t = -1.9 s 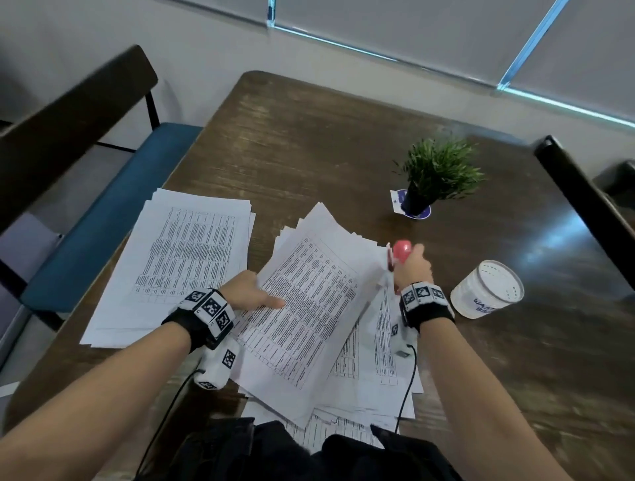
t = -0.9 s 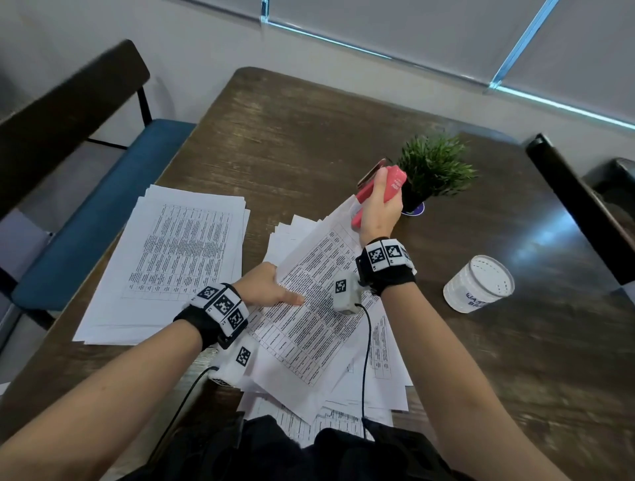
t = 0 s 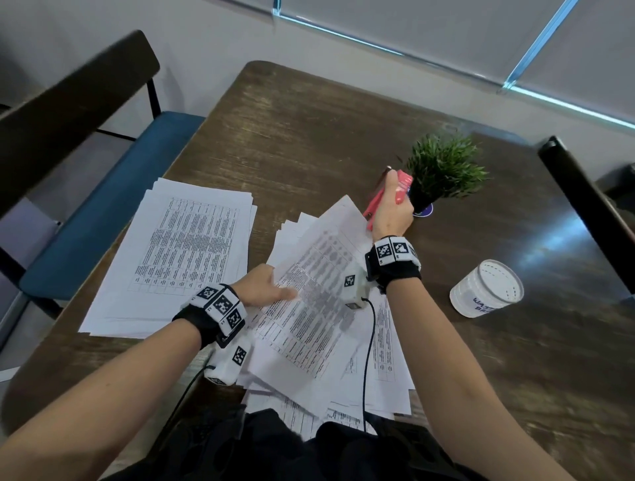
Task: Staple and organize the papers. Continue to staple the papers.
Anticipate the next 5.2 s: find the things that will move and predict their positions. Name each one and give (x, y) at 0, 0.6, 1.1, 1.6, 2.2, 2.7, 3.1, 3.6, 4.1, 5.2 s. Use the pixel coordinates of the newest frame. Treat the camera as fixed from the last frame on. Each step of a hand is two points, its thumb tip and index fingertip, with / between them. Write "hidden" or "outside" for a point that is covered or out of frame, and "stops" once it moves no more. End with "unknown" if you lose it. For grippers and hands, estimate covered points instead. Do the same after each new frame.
red stapler: (385, 196) (379, 242) (375, 273) (367, 268) (366, 268) (365, 272) (367, 289) (353, 309) (351, 323) (328, 319)
set of printed sheets: (316, 303) (288, 236) (263, 225) (187, 235) (176, 242) stops
set of printed sheets: (377, 359) (377, 359) (377, 359) (377, 359) (377, 359) (310, 313) (329, 346) (336, 394) (347, 410) (340, 392)
left hand: (299, 294)/(275, 296) (256, 241)/(248, 250) (214, 254)/(214, 252) (118, 264)/(121, 266) (150, 278)/(138, 242) (291, 276)/(269, 252) (312, 301)/(299, 291) (307, 299)/(303, 260) (315, 327)/(311, 319) (316, 333)/(307, 327)
right hand: (394, 174)/(381, 190) (354, 237)/(347, 258) (334, 252)/(332, 254) (365, 278)/(379, 272) (366, 279)/(381, 273) (362, 277)/(378, 278) (364, 292)/(382, 292) (349, 310)/(365, 313) (350, 320)/(363, 326) (325, 319)/(333, 309)

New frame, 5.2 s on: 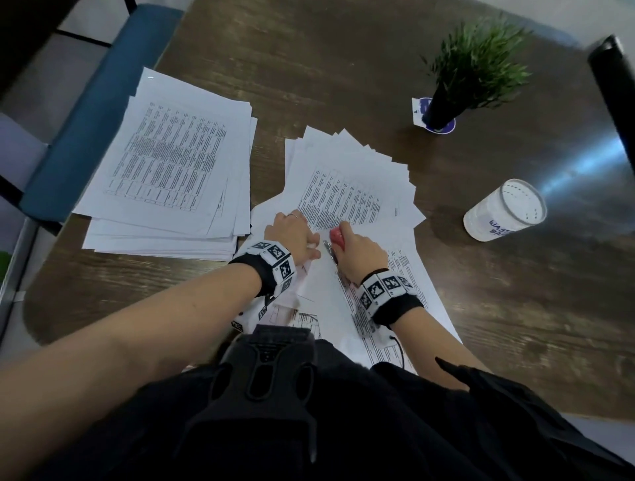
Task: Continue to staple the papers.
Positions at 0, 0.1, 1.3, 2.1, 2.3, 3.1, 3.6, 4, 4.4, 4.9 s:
red stapler: (336, 239) (337, 241) (330, 213) (328, 238) (327, 236) (317, 211) (332, 226) (343, 241) (365, 252) (413, 258)
set of printed sheets: (349, 303) (350, 302) (334, 296) (338, 303) (337, 302) (334, 291) (343, 292) (351, 308) (364, 320) (381, 316)
left hand: (324, 253)/(314, 248) (323, 252)/(315, 248) (321, 251)/(313, 244) (308, 236)/(301, 233) (309, 236)/(300, 233) (309, 237)/(300, 237) (321, 230)/(305, 210) (340, 255)/(334, 246) (360, 270)/(351, 266) (384, 252)/(383, 252)
right hand: (333, 240)/(341, 230) (334, 242)/(341, 229) (326, 213)/(341, 211) (323, 240)/(334, 235) (322, 238)/(335, 234) (311, 211)/(325, 209) (346, 194)/(337, 216) (359, 211)/(355, 244) (375, 232)/(379, 260) (432, 234)/(435, 267)

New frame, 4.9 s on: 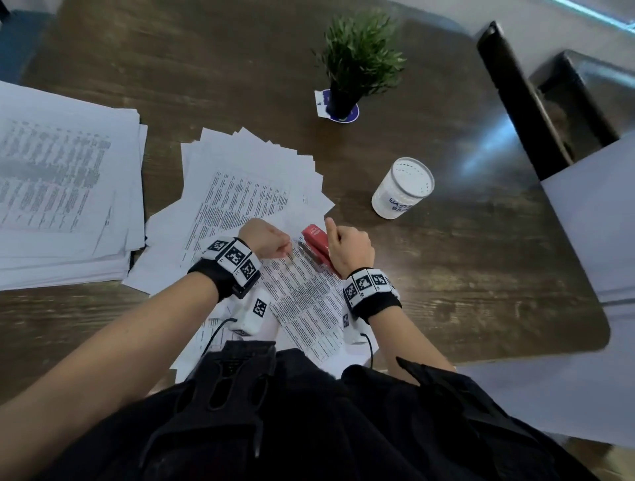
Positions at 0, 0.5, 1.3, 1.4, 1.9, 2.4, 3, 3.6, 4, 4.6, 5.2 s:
red stapler: (316, 245) (345, 256) (344, 245) (352, 237) (372, 226) (372, 226) (372, 226) hidden hidden hidden hidden
set of printed sheets: (306, 303) (306, 303) (306, 303) (306, 303) (307, 288) (301, 284) (304, 282) (316, 191) (308, 192) (313, 196) (345, 208)
left hand: (290, 243)/(289, 244) (394, 195)/(394, 193) (357, 193)/(368, 195) (338, 204)/(348, 206) (294, 252)/(293, 227) (290, 257)/(251, 216) (262, 251)/(253, 239) (248, 205)/(244, 191) (253, 199)/(242, 172) (262, 177)/(252, 164) (354, 175)/(350, 168)
right hand: (330, 219)/(338, 250) (370, 256)/(378, 236) (346, 254)/(348, 247) (359, 245)/(361, 234) (357, 287)/(375, 267) (351, 298)/(366, 278) (354, 272)/(366, 252) (372, 232)/(372, 226) (371, 223)/(381, 205) (369, 203)/(385, 193) (363, 195)/(364, 195)

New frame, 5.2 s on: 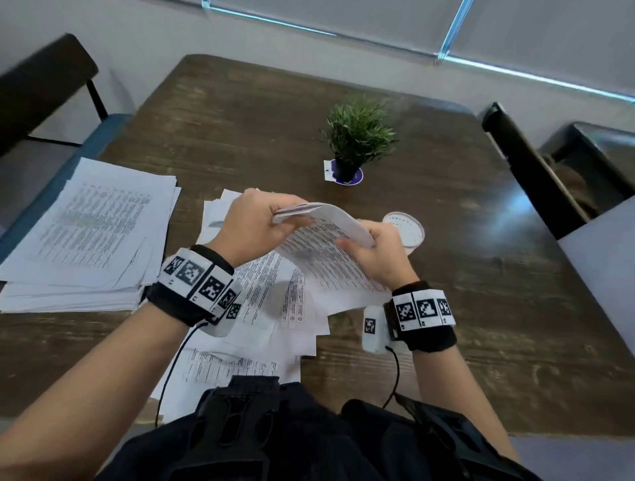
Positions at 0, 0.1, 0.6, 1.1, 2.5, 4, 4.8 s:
red stapler: hidden hidden hidden hidden hidden (345, 149) (311, 151)
set of printed sheets: (322, 250) (335, 251) (395, 241) (417, 257) (369, 243) (267, 289) (273, 302)
left hand: (315, 217)/(315, 212) (313, 224)/(309, 221) (366, 226)/(355, 204) (390, 225)/(384, 207) (338, 240)/(328, 237) (264, 273)/(250, 267) (270, 283)/(265, 272)
right hand: (337, 239)/(336, 238) (352, 238)/(354, 238) (407, 241)/(411, 230) (423, 249)/(436, 236) (392, 239)/(389, 243) (351, 119)/(343, 136) (322, 109)/(304, 150)

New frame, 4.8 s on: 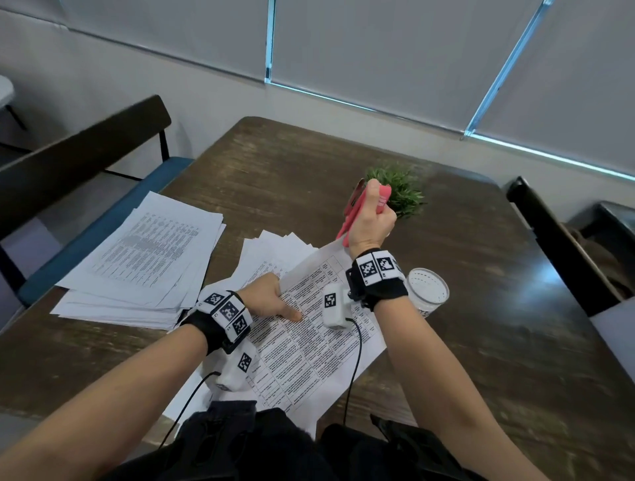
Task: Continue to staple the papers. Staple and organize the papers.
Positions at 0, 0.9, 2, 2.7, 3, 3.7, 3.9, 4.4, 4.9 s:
red stapler: (359, 208) (313, 277) (306, 289) (306, 289) (306, 289) (306, 289) (307, 310) (301, 306) (307, 303)
set of printed sheets: (303, 339) (245, 271) (177, 242) (152, 247) stops
set of printed sheets: (260, 268) (260, 268) (260, 268) (260, 268) (197, 288) (210, 323) (212, 322) (234, 327) (247, 328)
left hand: (301, 320)/(297, 310) (223, 254)/(218, 248) (130, 244)/(119, 248) (168, 267)/(174, 255) (236, 292)/(236, 280) (250, 314)/(253, 302) (254, 311)/(246, 309) (267, 328)/(262, 310) (288, 336)/(289, 299)
right hand: (370, 176)/(349, 206) (316, 271)/(324, 285) (274, 284)/(274, 285) (249, 305)/(267, 280) (244, 326)/(259, 295) (273, 316)/(282, 305) (303, 313)/(317, 303) (301, 303)/(310, 297) (305, 306)/(316, 305)

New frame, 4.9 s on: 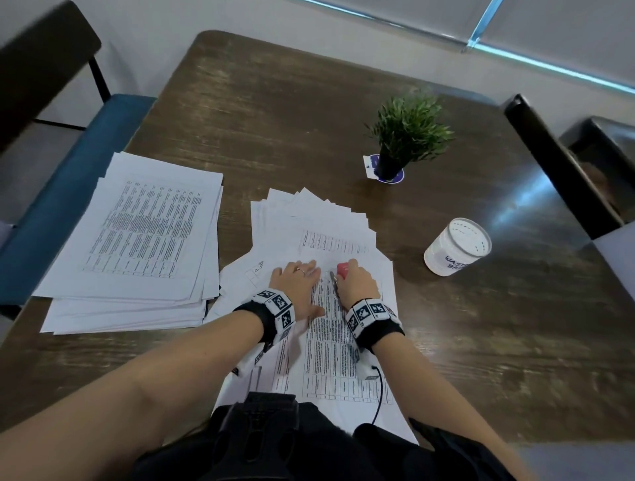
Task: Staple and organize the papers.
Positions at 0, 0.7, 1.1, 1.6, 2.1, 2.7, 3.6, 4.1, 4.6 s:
red stapler: (342, 272) (336, 264) (336, 258) (334, 253) (336, 273) (328, 276) (320, 256) (316, 252) (311, 242)
set of printed sheets: (332, 342) (336, 340) (334, 341) (332, 338) (335, 339) (335, 342) (331, 338) (333, 332) (331, 328)
left hand: (329, 310)/(319, 268) (328, 310)/(319, 265) (328, 311)/(318, 266) (322, 306)/(316, 265) (333, 275)/(320, 265) (311, 274)/(314, 275) (310, 277)/(302, 271) (309, 277)/(300, 262) (309, 278)/(300, 262)
right hand: (338, 273)/(348, 270) (335, 265)/(342, 264) (334, 260)/(340, 260) (331, 251)/(339, 252) (344, 251)/(341, 264) (336, 263)/(340, 276) (317, 257)/(329, 256) (316, 254)/(326, 253) (309, 242)/(321, 243)

